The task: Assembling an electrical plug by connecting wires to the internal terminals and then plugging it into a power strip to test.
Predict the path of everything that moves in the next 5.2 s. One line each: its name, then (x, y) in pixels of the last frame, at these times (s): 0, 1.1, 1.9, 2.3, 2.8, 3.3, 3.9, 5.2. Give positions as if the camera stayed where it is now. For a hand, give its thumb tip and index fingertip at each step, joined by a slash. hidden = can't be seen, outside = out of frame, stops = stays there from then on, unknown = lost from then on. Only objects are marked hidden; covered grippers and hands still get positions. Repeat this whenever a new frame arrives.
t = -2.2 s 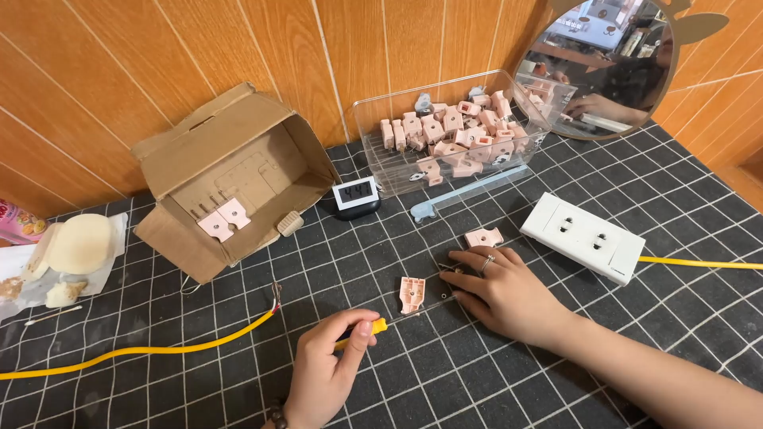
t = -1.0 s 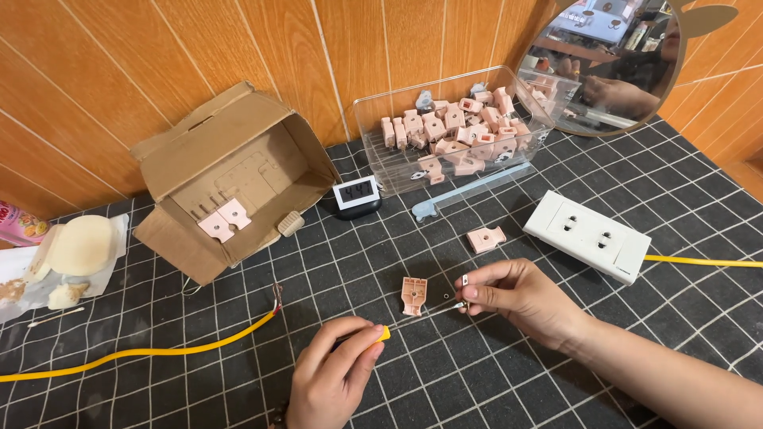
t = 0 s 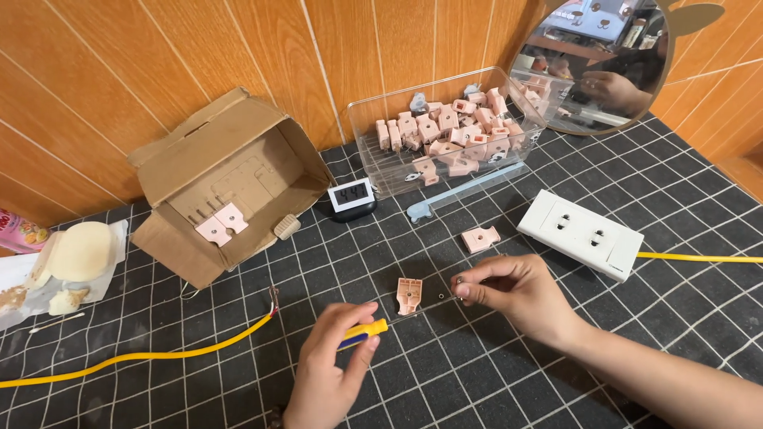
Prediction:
yellow and blue screwdriver: (374, 328) (402, 353) (376, 352) stops
yellow electrical cable: (155, 355) (155, 355) (169, 346) (231, 368) (227, 370) (228, 381) (234, 378) (239, 382)
metal plug prong: (458, 290) (471, 259) (455, 285) (445, 313) (442, 331) (445, 330) (445, 321) (442, 329)
left hand: (371, 337)/(375, 307) (405, 363)/(404, 344) (311, 310)/(314, 310) (406, 360)/(408, 348) (400, 365)/(406, 352) (412, 382)/(420, 367) (415, 379)/(420, 362) unknown
right hand: (459, 295)/(455, 284) (473, 261)/(468, 253) (460, 285)/(450, 279) (450, 314)/(438, 306) (447, 330)/(437, 326) (450, 331)/(439, 324) (448, 319)/(438, 317) (441, 327)/(438, 330)

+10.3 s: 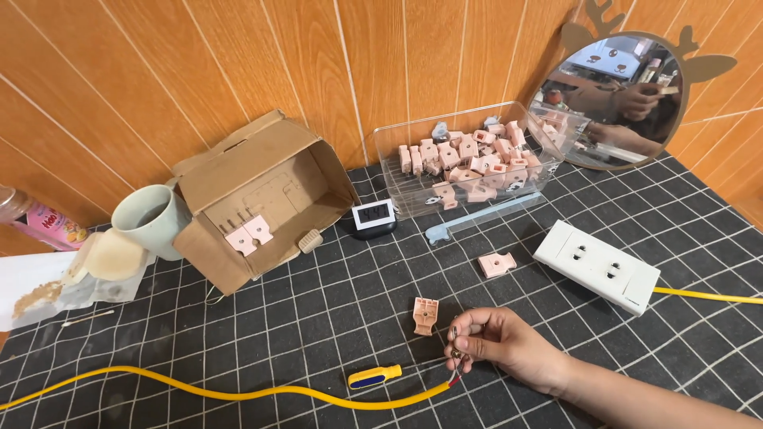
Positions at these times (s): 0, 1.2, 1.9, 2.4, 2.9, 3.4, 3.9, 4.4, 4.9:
yellow and blue screwdriver: (390, 373) (390, 373) (390, 373) (394, 375) (352, 336) (378, 369) (384, 369) (394, 367) (393, 362)
metal plug prong: (455, 344) (461, 332) (463, 333) (463, 331) (463, 332) (459, 329) stops
right hand: (455, 344)/(452, 344) (463, 332)/(457, 331) (464, 332)/(458, 332) (466, 330)/(458, 329) (464, 332)/(457, 331) (462, 328)/(455, 325) (461, 330)/(455, 325) (460, 333)/(456, 329) (462, 328)/(455, 322)

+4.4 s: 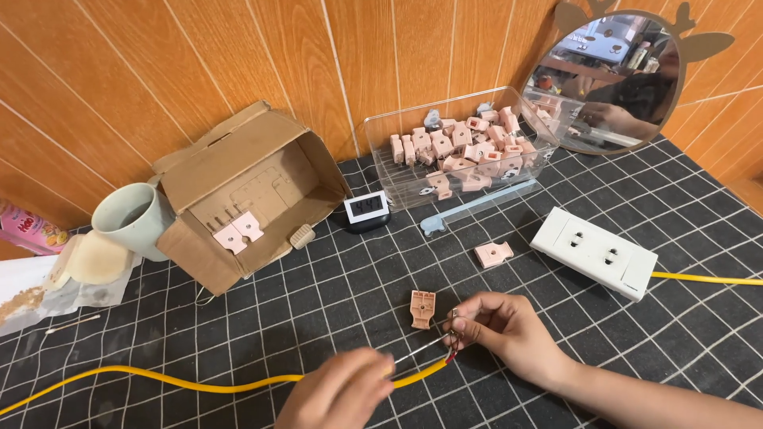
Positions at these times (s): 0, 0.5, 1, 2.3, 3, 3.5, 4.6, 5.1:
yellow and blue screwdriver: (391, 363) (390, 358) (385, 387) (392, 417) (390, 416) (383, 407) (384, 413) (388, 415)
yellow electrical cable: (254, 385) (253, 383) (254, 388) (259, 404) (258, 406) (254, 394) (257, 400) (259, 400)
metal plug prong: (453, 325) (454, 321) (437, 298) (452, 314) (448, 310) (445, 311) (447, 314) (444, 322)
metal plug prong: hidden hidden hidden (462, 311) (457, 319) (467, 326) (463, 318) (461, 332)
left hand: (387, 386)/(385, 356) (380, 373)/(386, 346) (393, 376)/(390, 374) (404, 394)/(396, 403) (403, 390)/(396, 400) (402, 386)/(388, 393) (406, 393)/(392, 400) (404, 397)/(392, 402)
right hand: (457, 326)/(452, 322) (459, 321)/(452, 315) (473, 303)/(458, 284) (471, 318)/(465, 311) (462, 329)/(452, 323) (470, 335)/(467, 340) (467, 323)/(462, 317) (466, 342)/(462, 333)

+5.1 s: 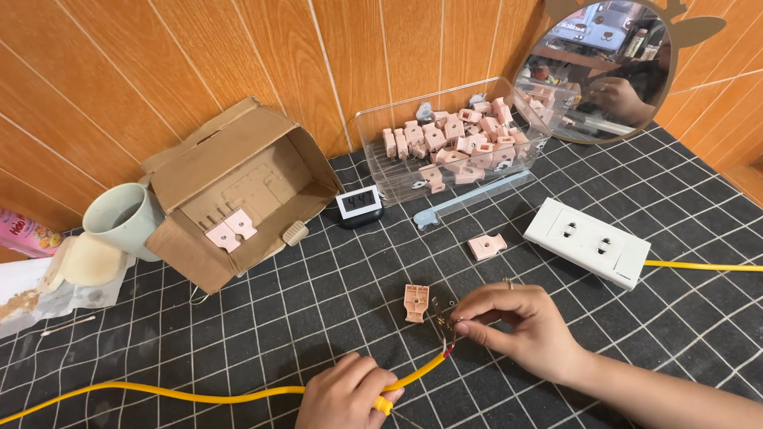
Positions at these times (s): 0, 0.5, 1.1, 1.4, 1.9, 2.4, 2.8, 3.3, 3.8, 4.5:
yellow and blue screwdriver: (383, 405) (379, 401) (377, 395) (377, 395) (372, 378) (376, 360) (382, 365) (390, 351) (393, 366) (374, 366)
yellow electrical cable: (254, 394) (253, 385) (249, 382) (248, 380) (248, 379) (249, 378) stops
left hand: (399, 387)/(386, 393) (385, 383)/(385, 391) (381, 375)/(379, 383) (385, 373)/(379, 377) (384, 393)/(370, 347) (366, 367)/(365, 355) (370, 374)/(371, 361) (372, 373)/(385, 368) (376, 378)/(384, 361) (362, 368)/(368, 361)
right hand: (457, 331)/(453, 322) (458, 328)/(454, 333) (461, 309)/(453, 314) (461, 313)/(455, 309) (459, 318)/(449, 313) (458, 331)/(448, 323) stops

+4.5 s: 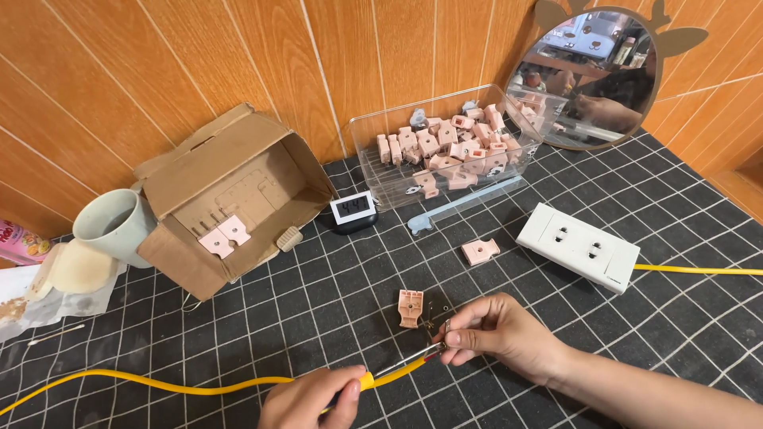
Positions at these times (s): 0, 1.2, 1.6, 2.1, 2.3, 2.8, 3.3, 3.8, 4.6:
yellow and blue screwdriver: (365, 380) (357, 346) (320, 333) stops
yellow electrical cable: (244, 384) (242, 384) (240, 385) (243, 397) (242, 396) (240, 415) (256, 420) (293, 421) (278, 417)
metal plug prong: (430, 317) (431, 315) (430, 315) (422, 311) (421, 312) (427, 316) (434, 321) (435, 315) (433, 333)
metal plug prong: (445, 337) (442, 327) (446, 331) (430, 321) (430, 321) (438, 318) (444, 324) (448, 315) (442, 323)
pink plug casing half: (480, 251) (480, 251) (480, 251) (480, 251) (474, 256) (447, 330) (442, 333) (443, 330) (443, 349)
left hand: (357, 377)/(362, 370) (357, 368)/(356, 336) (374, 369)/(370, 345) (390, 381)/(399, 363) (391, 383)/(399, 364) (383, 380)/(405, 360) (404, 376)/(393, 382) (404, 380)/(401, 378) (434, 330)/(439, 314)
right hand: (447, 340)/(440, 337) (448, 332)/(440, 325) (446, 338)/(442, 335) (479, 270)/(463, 236) (475, 271)/(462, 247) (451, 339)/(421, 314) (443, 349)/(418, 333) (444, 324)/(421, 321) (439, 334)/(418, 343)

